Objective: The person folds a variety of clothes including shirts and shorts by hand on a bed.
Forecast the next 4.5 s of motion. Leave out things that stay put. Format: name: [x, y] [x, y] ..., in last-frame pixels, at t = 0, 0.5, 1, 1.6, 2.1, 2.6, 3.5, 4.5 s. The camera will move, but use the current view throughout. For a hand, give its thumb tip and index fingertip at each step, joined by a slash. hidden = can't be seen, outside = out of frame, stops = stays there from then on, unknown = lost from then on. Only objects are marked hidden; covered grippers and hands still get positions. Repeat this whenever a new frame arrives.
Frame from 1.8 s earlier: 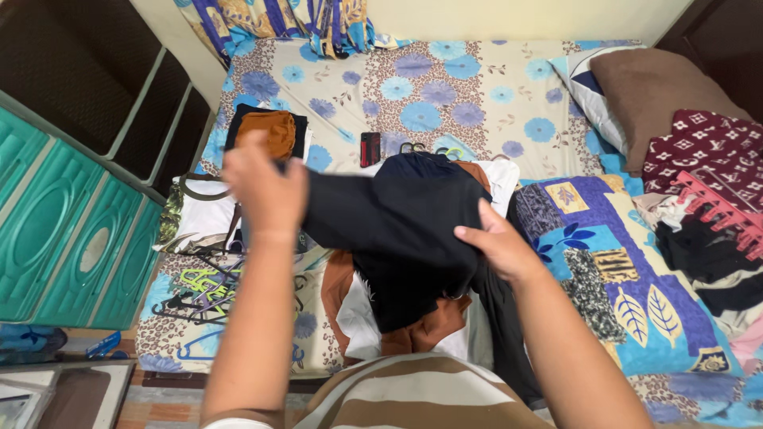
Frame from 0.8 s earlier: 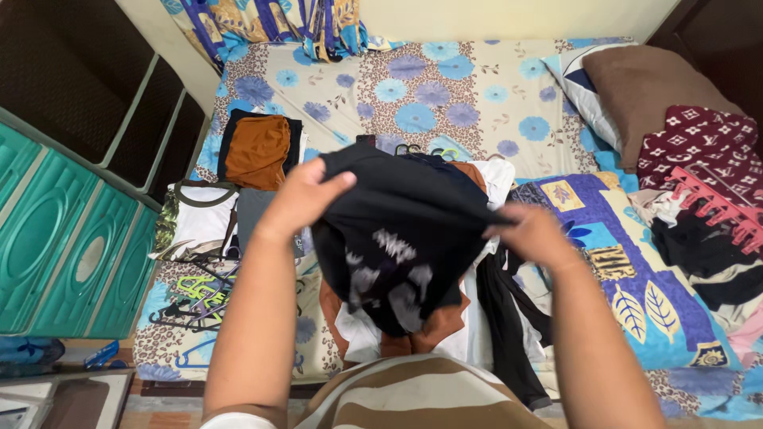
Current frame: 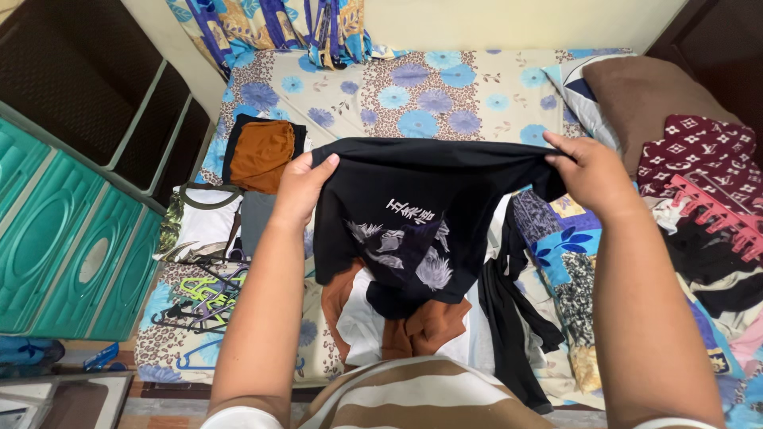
black printed T-shirt: [411, 212] [410, 215] [375, 277] [390, 270] [422, 276] [411, 247] [402, 245] [404, 282]
left hand: [334, 157]/[341, 153] [325, 158]/[335, 160] [366, 199]/[379, 189] [363, 238]/[328, 245] [409, 208]/[421, 208] [387, 192]/[403, 180] [382, 194]/[393, 180] [425, 242]/[417, 206]
right hand: [546, 157]/[545, 133] [560, 151]/[564, 137] [446, 208]/[441, 175] [440, 245]/[433, 215] [405, 280]/[405, 272] [425, 263]/[443, 223] [418, 242]/[422, 216] [402, 211]/[396, 199]

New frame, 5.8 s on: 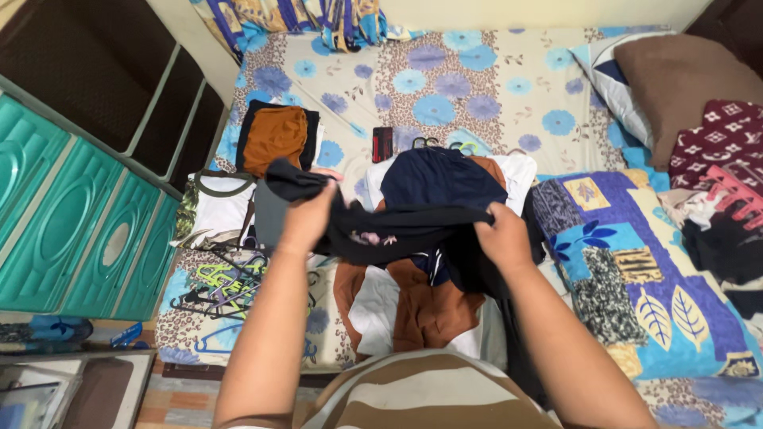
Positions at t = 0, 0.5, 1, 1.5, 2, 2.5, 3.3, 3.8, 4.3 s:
black printed T-shirt: [393, 232] [387, 238] [374, 218] [382, 234] [433, 214] [424, 227] [436, 270] [421, 263] [428, 232]
left hand: [336, 184]/[333, 185] [352, 192]/[365, 187] [308, 177]/[333, 167] [329, 188]/[342, 181] [293, 149]/[289, 154] [306, 151]/[302, 148] [326, 287]/[329, 272] [321, 303]/[317, 297] [294, 187]/[297, 178]
right hand: [478, 220]/[485, 216] [442, 240]/[441, 246] [435, 220]/[447, 211] [429, 241]/[416, 239] [607, 132]/[594, 137] [618, 168]/[617, 167] [564, 264]/[566, 270] [563, 299]/[562, 275] [588, 190]/[587, 190]

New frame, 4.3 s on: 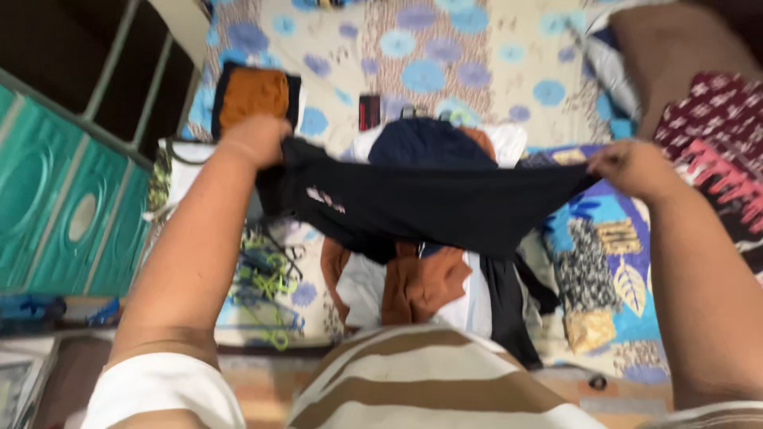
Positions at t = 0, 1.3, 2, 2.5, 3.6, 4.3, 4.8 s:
black printed T-shirt: [423, 205] [443, 224] [413, 255] [412, 245] [422, 228] [429, 202] [427, 187]
left hand: [279, 152]/[283, 142] [251, 151]/[246, 141] [269, 255]/[272, 248] [332, 266]/[332, 260] [328, 234]/[312, 223] [271, 172]/[261, 160] [214, 111]/[221, 87]
right hand: [595, 166]/[594, 166] [627, 226]/[634, 213] [548, 266]/[543, 269] [522, 254]/[517, 258] [591, 236]/[585, 232] [621, 130]/[625, 128] [674, 109]/[685, 95]

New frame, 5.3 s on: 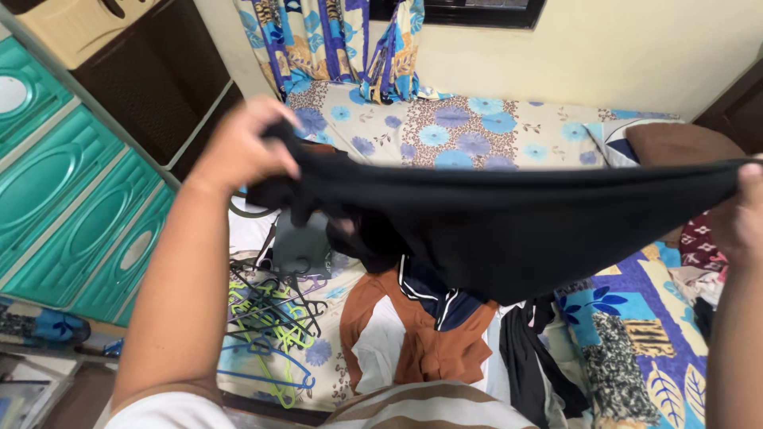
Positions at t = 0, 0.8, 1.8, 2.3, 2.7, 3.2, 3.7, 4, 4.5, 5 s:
black printed T-shirt: [477, 224] [415, 149] [432, 268] [428, 259] [430, 260] [446, 251] [414, 261] [428, 242] [425, 244] [410, 258]
left hand: [294, 156]/[289, 125] [226, 61]/[214, 38] [344, 263]/[344, 256] [346, 292]/[346, 286] [353, 288]/[336, 268] [315, 261]/[313, 251] [247, 172]/[252, 162] [231, 179]/[237, 178] [232, 151]/[254, 148] [346, 173]/[362, 157]
right hand: [741, 170]/[732, 165] [711, 184]/[718, 175] [539, 322]/[537, 319] [511, 307]/[512, 309] [529, 310]/[526, 308] [582, 299]/[576, 298] [582, 234]/[579, 224] [642, 223]/[642, 215] [626, 231]/[615, 226] [543, 233]/[542, 227]

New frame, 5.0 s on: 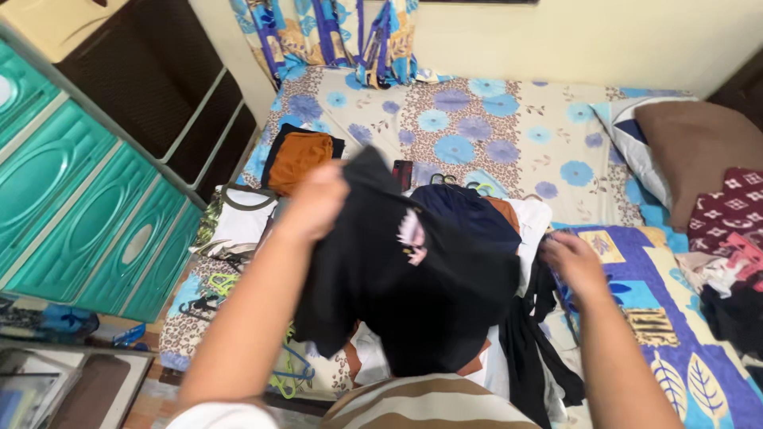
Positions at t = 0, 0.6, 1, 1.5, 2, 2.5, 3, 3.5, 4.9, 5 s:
black printed T-shirt: [411, 274] [438, 298] [441, 277] [437, 277] [445, 250] [395, 215] [410, 220] [454, 294] [428, 233] [435, 200]
left hand: [344, 185]/[360, 168] [442, 220]/[430, 211] [411, 202]/[412, 180] [440, 219]/[435, 204] [364, 163]/[382, 157] [304, 84]/[306, 81] [300, 145]/[299, 146] [450, 257]/[465, 272] [336, 166]/[335, 166] [333, 149]/[337, 157]
right hand: [551, 243]/[550, 236] [442, 233]/[440, 213] [502, 206]/[493, 198] [492, 229]/[498, 217] [544, 198]/[516, 172] [534, 169]/[532, 165] [542, 190]/[536, 191] [467, 256]/[466, 247] [626, 186]/[607, 176] [628, 119]/[617, 122]

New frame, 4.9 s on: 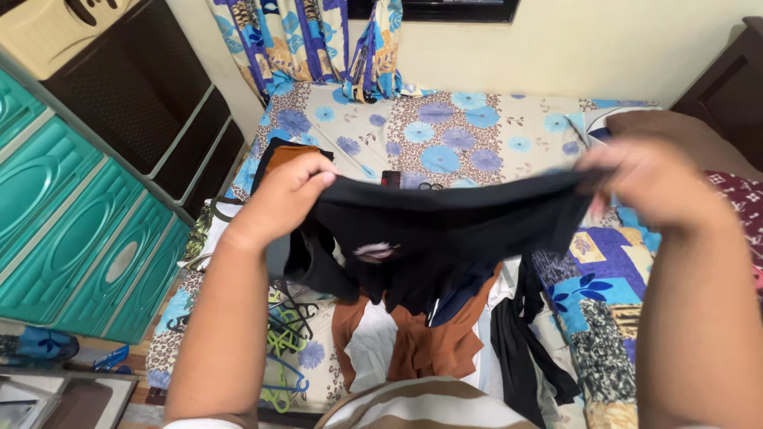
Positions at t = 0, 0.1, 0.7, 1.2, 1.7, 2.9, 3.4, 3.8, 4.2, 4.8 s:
black printed T-shirt: [417, 236] [424, 204] [350, 268] [328, 248] [392, 271] [354, 307] [349, 309] [363, 272] [284, 291] [280, 303]
left hand: [329, 172]/[327, 172] [325, 156]/[329, 164] [141, 159]/[159, 165] [104, 145]/[123, 141] [180, 185]/[195, 185] [199, 252]/[209, 250] [190, 246]/[202, 244] [182, 238]/[197, 234] [187, 226]/[204, 225] [168, 308]/[182, 301]
right hand: [600, 188]/[583, 180] [599, 127]/[589, 130] [502, 271]/[498, 268] [520, 286]/[520, 276] [553, 259]/[553, 246] [494, 338]/[509, 337] [494, 313]/[495, 309] [530, 282]/[517, 287] [426, 286]/[415, 291] [382, 305]/[379, 305]

